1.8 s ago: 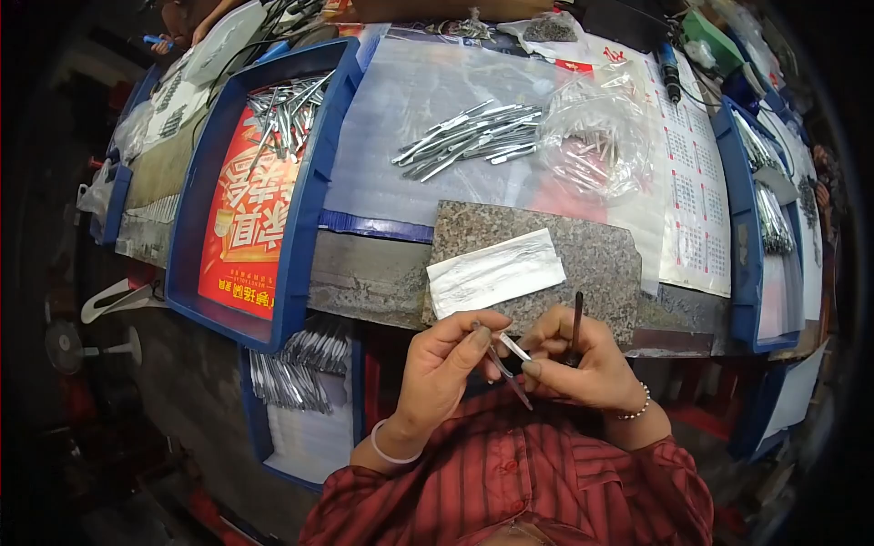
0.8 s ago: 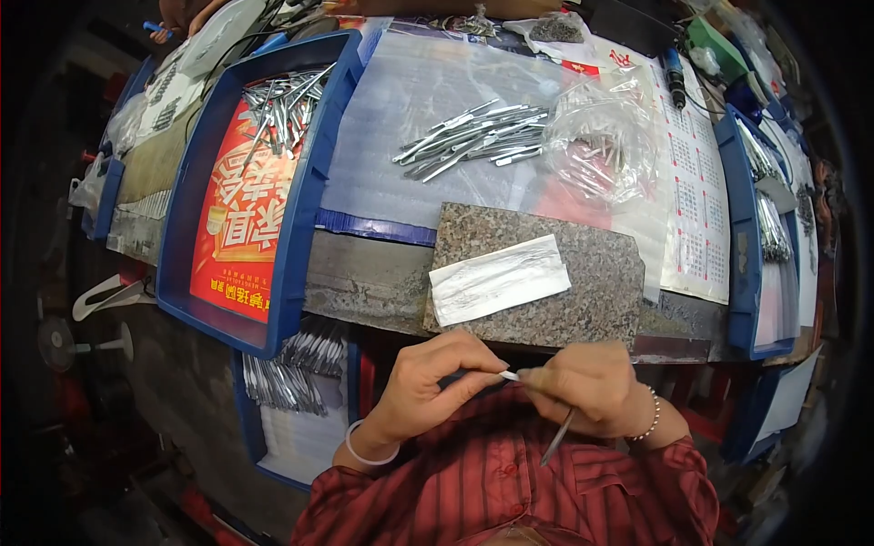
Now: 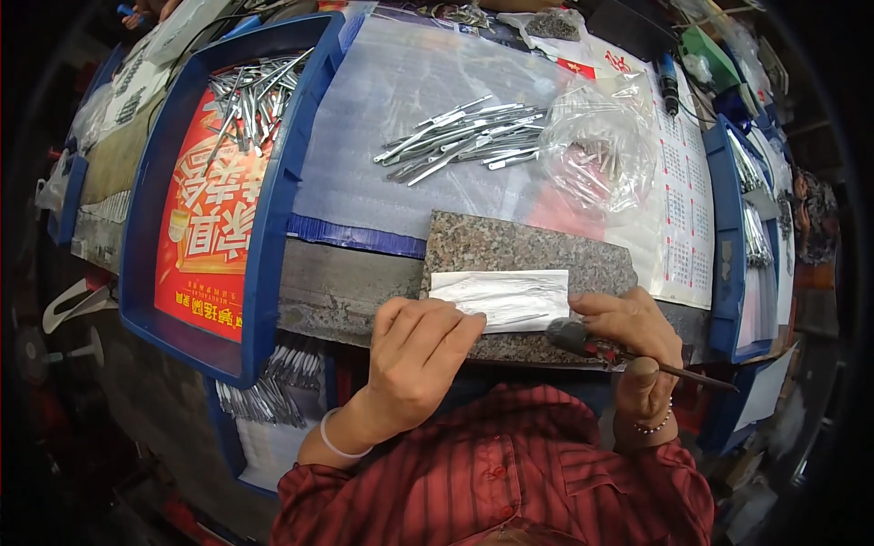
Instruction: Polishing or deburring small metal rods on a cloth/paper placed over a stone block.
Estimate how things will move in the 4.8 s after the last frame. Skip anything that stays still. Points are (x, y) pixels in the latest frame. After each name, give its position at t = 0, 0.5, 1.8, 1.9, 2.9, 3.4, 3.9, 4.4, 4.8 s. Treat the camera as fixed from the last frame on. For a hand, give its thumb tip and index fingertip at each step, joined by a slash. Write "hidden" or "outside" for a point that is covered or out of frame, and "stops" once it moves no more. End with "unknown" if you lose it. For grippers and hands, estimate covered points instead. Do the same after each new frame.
dark-handled screwdriver: (628, 359) (591, 359) (591, 370) (592, 373) (663, 355) (534, 411) (496, 412) (511, 427) (536, 410)
slim silver metal rod: (516, 321) (508, 321) (481, 323) (482, 322) (318, 381) (305, 418) hidden hidden hidden
left hand: (467, 341)/(477, 316) (469, 341)/(484, 321) (439, 333)/(445, 319) (439, 333)/(444, 318) (298, 418)/(293, 417) (303, 429)/(301, 429) (296, 424)/(293, 425) (436, 103)/(429, 90) (429, 119)/(421, 116)
right hand: (641, 376)/(590, 322) (533, 347)/(540, 329) (562, 371)/(526, 326) (556, 386)/(526, 333) (660, 349)/(622, 351) (505, 408)/(487, 411) (478, 426)/(471, 413) (504, 441)/(500, 427) (534, 417)/(528, 404)

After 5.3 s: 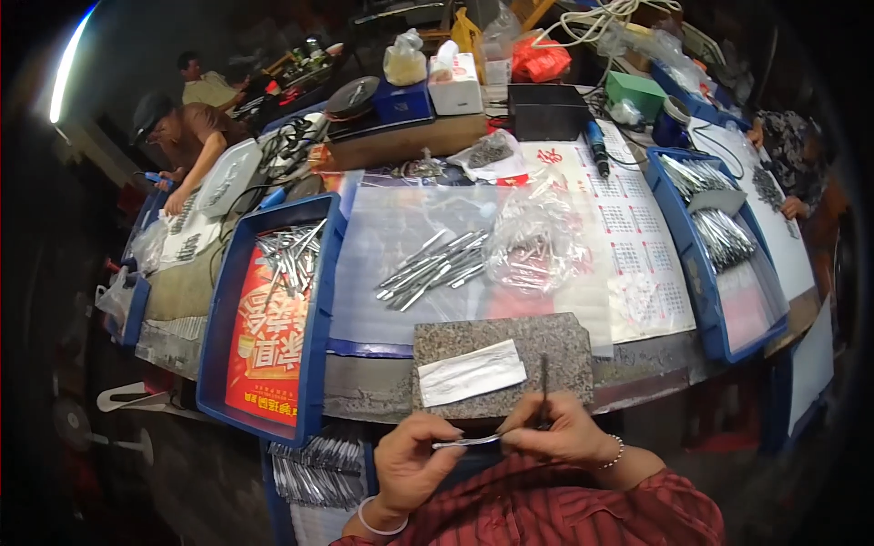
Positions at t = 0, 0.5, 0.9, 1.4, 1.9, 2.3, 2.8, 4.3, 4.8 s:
dark-handled screwdriver: (545, 399) (522, 246) (529, 236) (512, 399) (519, 449) (496, 473) (558, 383) (477, 389) (535, 378)
slim silver metal rod: (468, 441) (447, 455) (454, 456) (486, 447) (470, 435) (458, 431) (477, 392) (448, 397) (464, 393)
small shiny metal piece: hidden hidden hidden (484, 427) (465, 428) hidden hidden hidden hidden
left hand: (463, 445)/(457, 434) (423, 450)/(425, 442) (433, 448)/(435, 441) (470, 422)/(480, 409) (442, 419)/(455, 406) (438, 423)/(449, 414) (453, 407)/(452, 398) (433, 407)/(433, 396) (434, 402)/(431, 396)
right hand: (508, 439)/(507, 435) (536, 262)/(535, 260) (539, 259)/(540, 253) (493, 436)/(481, 403) (497, 448)/(475, 430) (486, 454)/(463, 434) (523, 393)/(524, 371) (444, 398)/(454, 385) (506, 377)/(508, 372)

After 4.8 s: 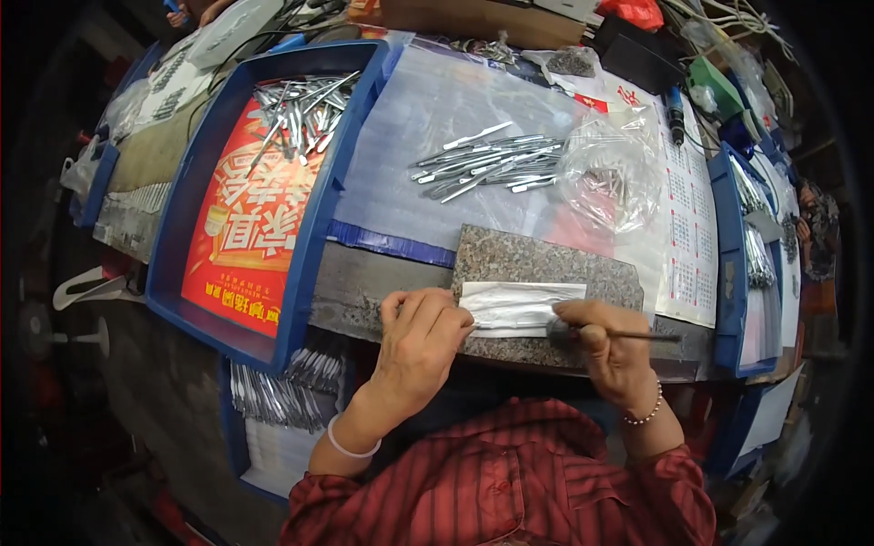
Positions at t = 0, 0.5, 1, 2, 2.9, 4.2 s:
dark-handled screwdriver: (605, 333) (676, 356) (580, 385) (596, 379) (515, 408) (596, 376)
slim silver metal rod: (505, 328) (440, 378) (302, 424) hidden hidden hidden
left hand: (462, 331)/(464, 324) (389, 391)/(382, 390) (301, 437)/(301, 438) (306, 440)/(305, 440) (308, 432)/(300, 426) (451, 136)/(450, 130)
right hand: (577, 324)/(567, 315) (660, 352)/(631, 343) (550, 382)/(533, 377) (560, 393)/(549, 391) (495, 418)/(487, 410) (569, 373)/(563, 366)

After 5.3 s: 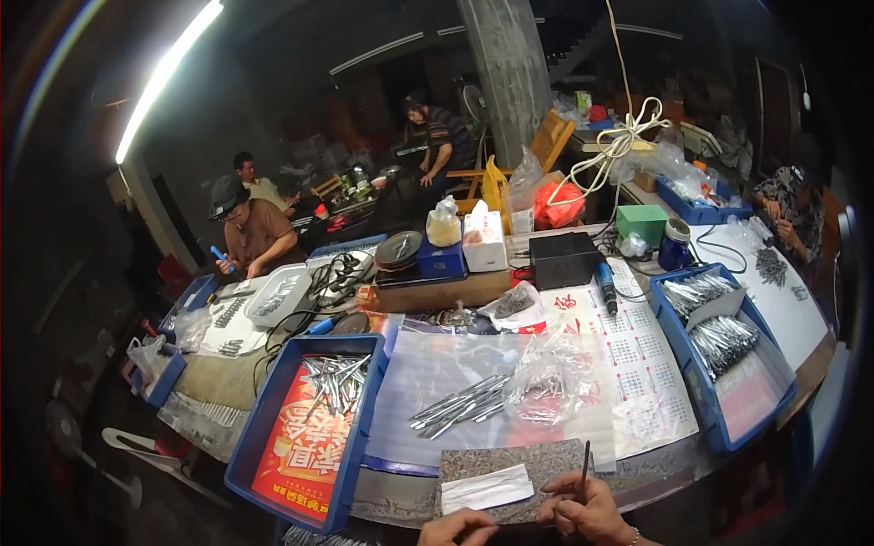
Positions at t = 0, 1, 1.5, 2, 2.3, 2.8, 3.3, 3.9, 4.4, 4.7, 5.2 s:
dark-handled screwdriver: (583, 485) (515, 539) (597, 489) (539, 389) (528, 397) (523, 480) (509, 527) (536, 542) outside outside (538, 488)
slim silver metal rod: hidden (447, 544) outside outside outside (476, 542) (492, 541) (486, 539) (480, 533) (495, 536) (493, 498)
left hand: (492, 526)/(490, 521) (433, 538)/(438, 533) (437, 545)/(445, 541) (459, 543)/(465, 538) (455, 542)/(460, 536) (470, 528)/(474, 519) (488, 541)/(488, 536) (456, 522)/(468, 515) (465, 524)/(473, 517) (482, 540)/(487, 531) (470, 509)/(472, 500)
right hand: (551, 501)/(543, 487) outside (567, 499)/(561, 497) (552, 401)/(548, 394) (540, 399)/(541, 392) (519, 489)/(499, 468) outside/(489, 520) outside/(499, 529) outside/(486, 535) (526, 545)/(507, 534) (529, 492)/(523, 478)

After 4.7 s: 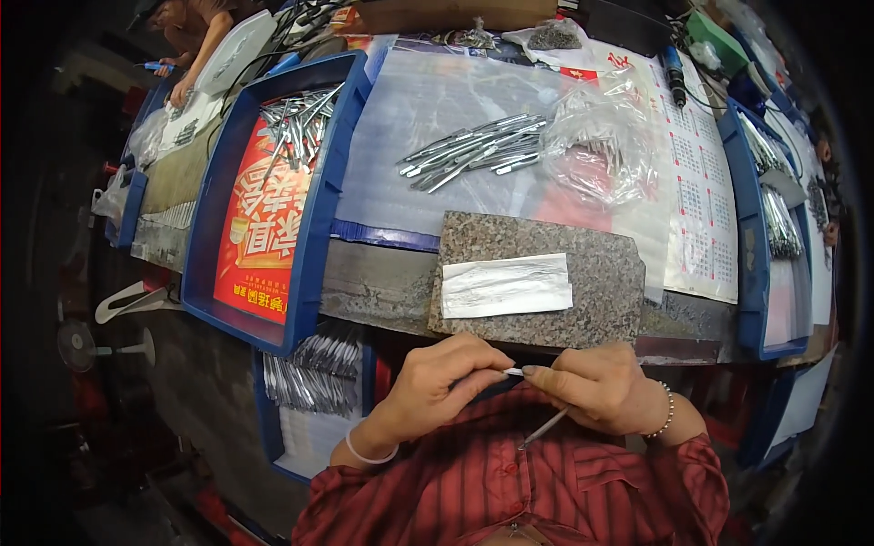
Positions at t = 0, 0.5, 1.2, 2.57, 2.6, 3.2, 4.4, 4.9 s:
dark-handled screwdriver: (560, 415) (602, 319) (631, 316) (573, 311) (581, 303) (626, 327) (546, 376) (593, 363)
slim silver metal rod: (515, 371) (516, 304) (523, 307) (491, 305) (491, 306) (390, 359) hidden hidden
left hand: (495, 372)/(505, 360) (480, 313)/(485, 301) (480, 320)/(488, 306) (456, 313)/(455, 303) (456, 311)/(455, 301) (359, 384)/(352, 382) (381, 311)/(381, 297) (434, 140)/(424, 137)
right hand: (550, 390)/(532, 372) (595, 327)/(573, 287) (593, 298)/(575, 277) (601, 325)/(573, 298) (576, 308)/(564, 296) (610, 327)/(585, 326) (518, 386)/(515, 374) (558, 363)/(555, 358)

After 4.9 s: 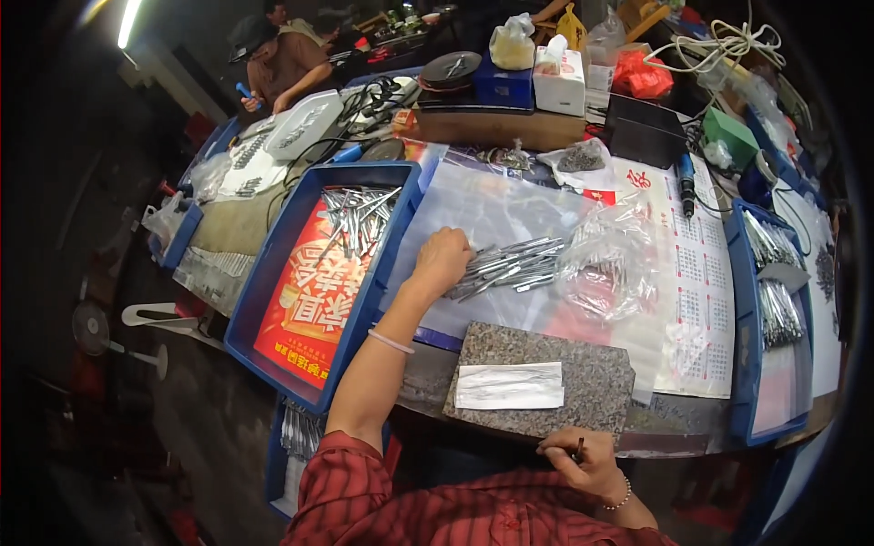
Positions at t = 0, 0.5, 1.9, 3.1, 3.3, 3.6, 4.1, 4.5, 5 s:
dark-handled screwdriver: (579, 453) (573, 446) (585, 261) (555, 486) (542, 492) (526, 504) (597, 449) (609, 459) (589, 458)
slim silver metal rod: hidden (487, 351) (485, 461) (499, 454) (500, 452) (497, 448) (520, 415) (518, 402) (514, 402)
left hand: (469, 253)/(461, 249) (478, 357)/(489, 344) (475, 448)/(480, 435) (479, 434)/(498, 425) (482, 436)/(498, 428) (484, 438)/(498, 432) (483, 418)/(483, 411) (489, 407)/(491, 398) (485, 407)/(488, 399)
right hand: (548, 452)/(546, 448) (538, 452)/(534, 447) (597, 275)/(599, 266) (527, 468)/(517, 454) (521, 471)/(509, 456) (517, 473)/(507, 456) (559, 449)/(563, 415) (580, 438)/(573, 412) (515, 416)/(519, 402)

